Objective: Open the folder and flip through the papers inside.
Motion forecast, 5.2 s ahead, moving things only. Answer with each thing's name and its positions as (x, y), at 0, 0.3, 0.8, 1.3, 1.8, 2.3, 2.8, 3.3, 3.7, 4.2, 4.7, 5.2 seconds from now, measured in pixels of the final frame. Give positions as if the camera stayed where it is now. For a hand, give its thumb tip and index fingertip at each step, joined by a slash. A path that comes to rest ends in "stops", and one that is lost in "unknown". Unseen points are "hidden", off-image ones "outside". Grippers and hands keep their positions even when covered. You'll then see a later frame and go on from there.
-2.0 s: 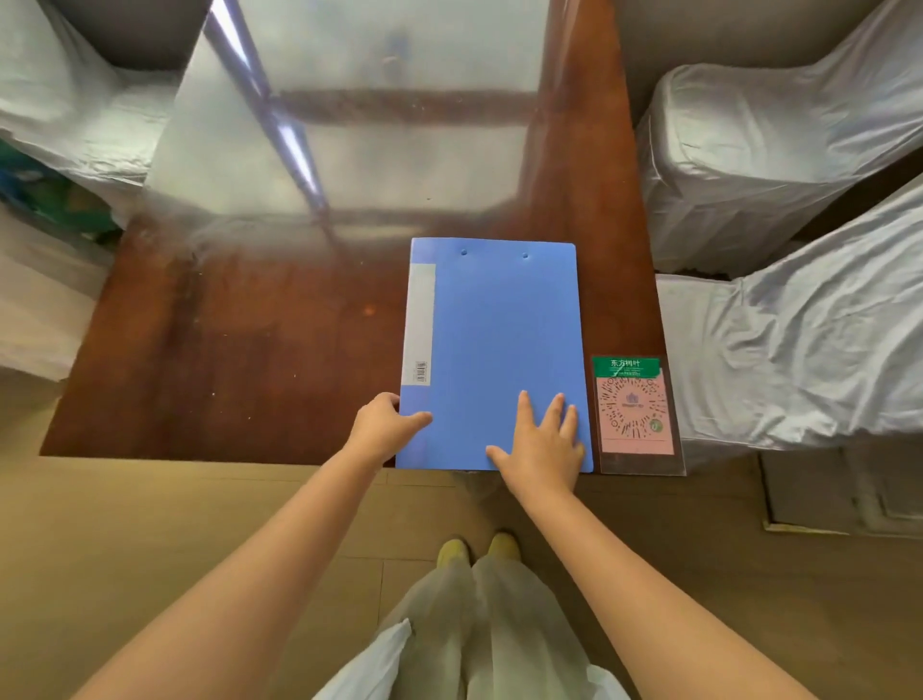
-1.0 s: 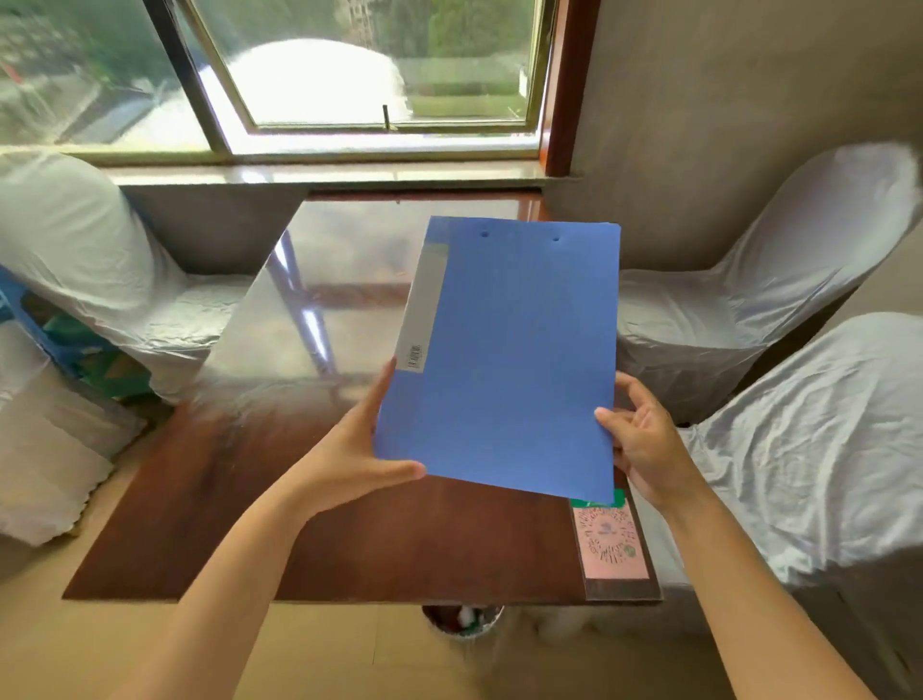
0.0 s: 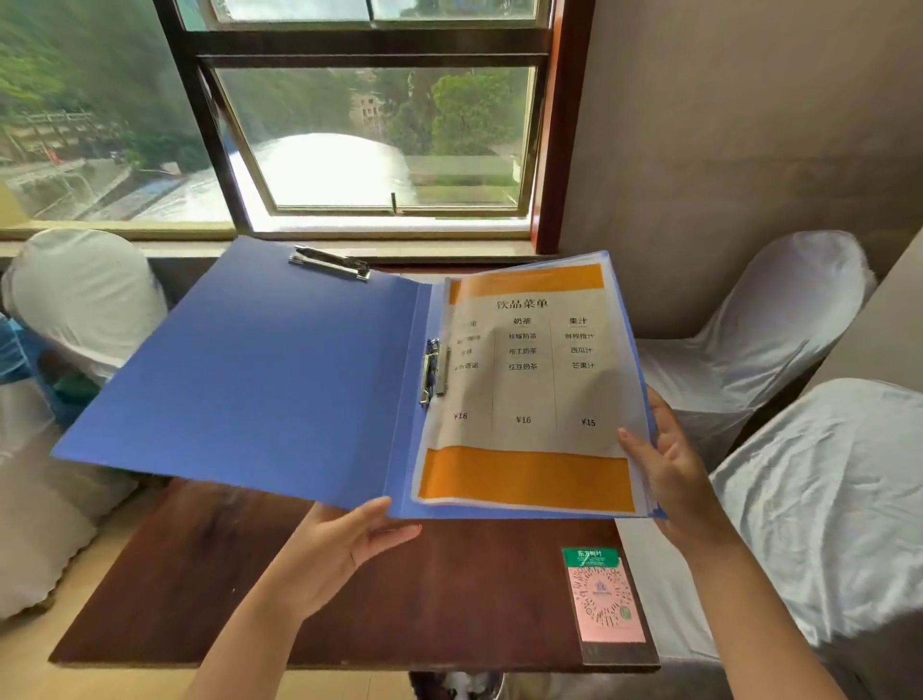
blue folder: (411, 390) (385, 373) (386, 379) (393, 380) (393, 363) (389, 358) (377, 356) (377, 365) (382, 367) (388, 362) (392, 363) (377, 368)
orange-bordered menu sheet: (528, 382) (528, 382) (511, 365) (431, 349) (305, 359) (305, 359) (305, 359) (305, 359) (305, 359) hidden hidden hidden
orange-bordered menu sheet: hidden hidden (599, 367) (599, 367) (599, 367) (516, 344) (511, 346) (510, 345) (352, 325) (310, 356) stops
left hand: (388, 500)/(398, 473) (384, 504)/(366, 468) (388, 513)/(370, 473) (416, 515)/(417, 479) (397, 498)/(371, 448) (381, 489)/(361, 444) (375, 494)/(352, 452) (375, 495)/(348, 445) (389, 500)/(396, 468) (396, 493)/(386, 445) (385, 507)/(369, 457) (372, 509)/(356, 459)
right hand: (615, 428)/(621, 382) (618, 451)/(621, 390) (596, 440)/(629, 383) (417, 415)/(422, 355) (542, 406)/(569, 344) (620, 445)/(604, 391) (606, 417)/(609, 409) (639, 384)/(592, 359) (372, 460)/(362, 387) (478, 419)/(476, 364) (644, 456)/(626, 396) (616, 430)/(614, 421)

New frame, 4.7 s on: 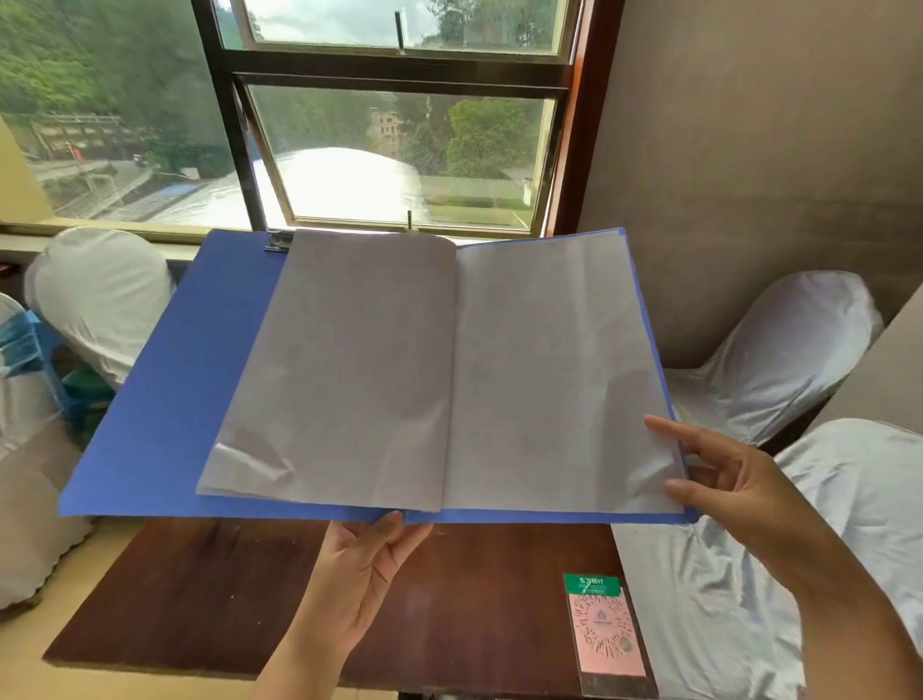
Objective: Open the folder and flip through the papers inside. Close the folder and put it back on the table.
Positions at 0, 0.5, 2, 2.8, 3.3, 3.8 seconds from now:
blue folder: (411, 378) (396, 382) (388, 383) (420, 395) (482, 408) (502, 438)
drink photo menu sheet with blank back: (555, 378) (534, 378) (354, 372) (354, 372) hidden hidden
left hand: (398, 520)/(384, 469) (385, 521)/(371, 471) (393, 529)/(373, 470) (373, 541)/(372, 481) (387, 512)/(408, 497) (382, 497)/(402, 492)
right hand: (656, 485)/(640, 424) (628, 456)/(627, 448) (590, 434)/(630, 368) (605, 478)/(615, 432) (612, 477)/(602, 433) (599, 498)/(591, 473)

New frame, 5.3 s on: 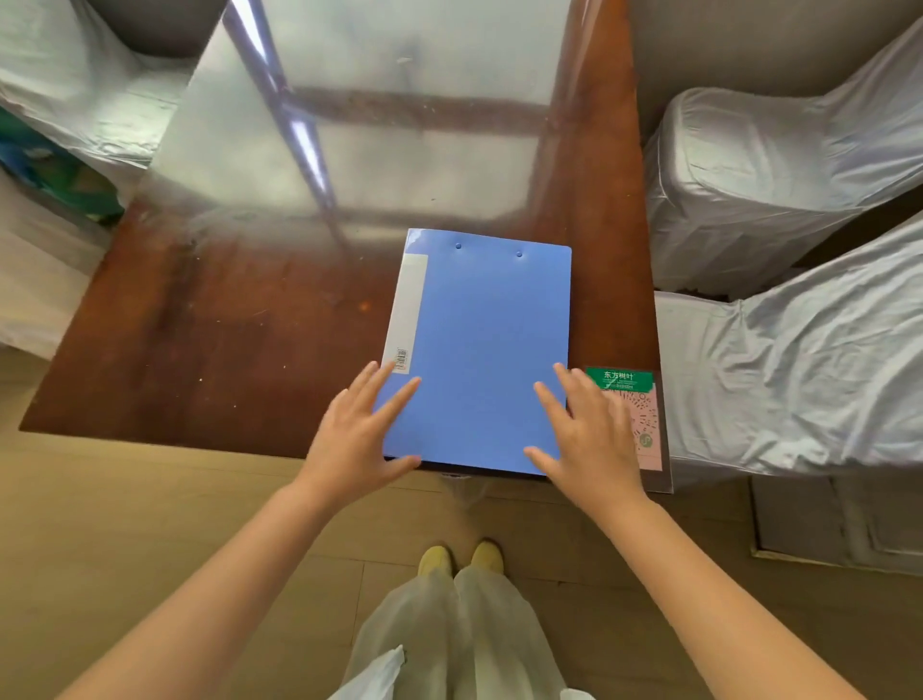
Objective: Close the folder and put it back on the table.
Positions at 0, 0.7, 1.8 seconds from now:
left hand: (416, 455)/(411, 375) (409, 492)/(426, 431) (424, 459)/(423, 402)
right hand: (527, 447)/(542, 385) (527, 475)/(523, 419) (538, 477)/(551, 433)

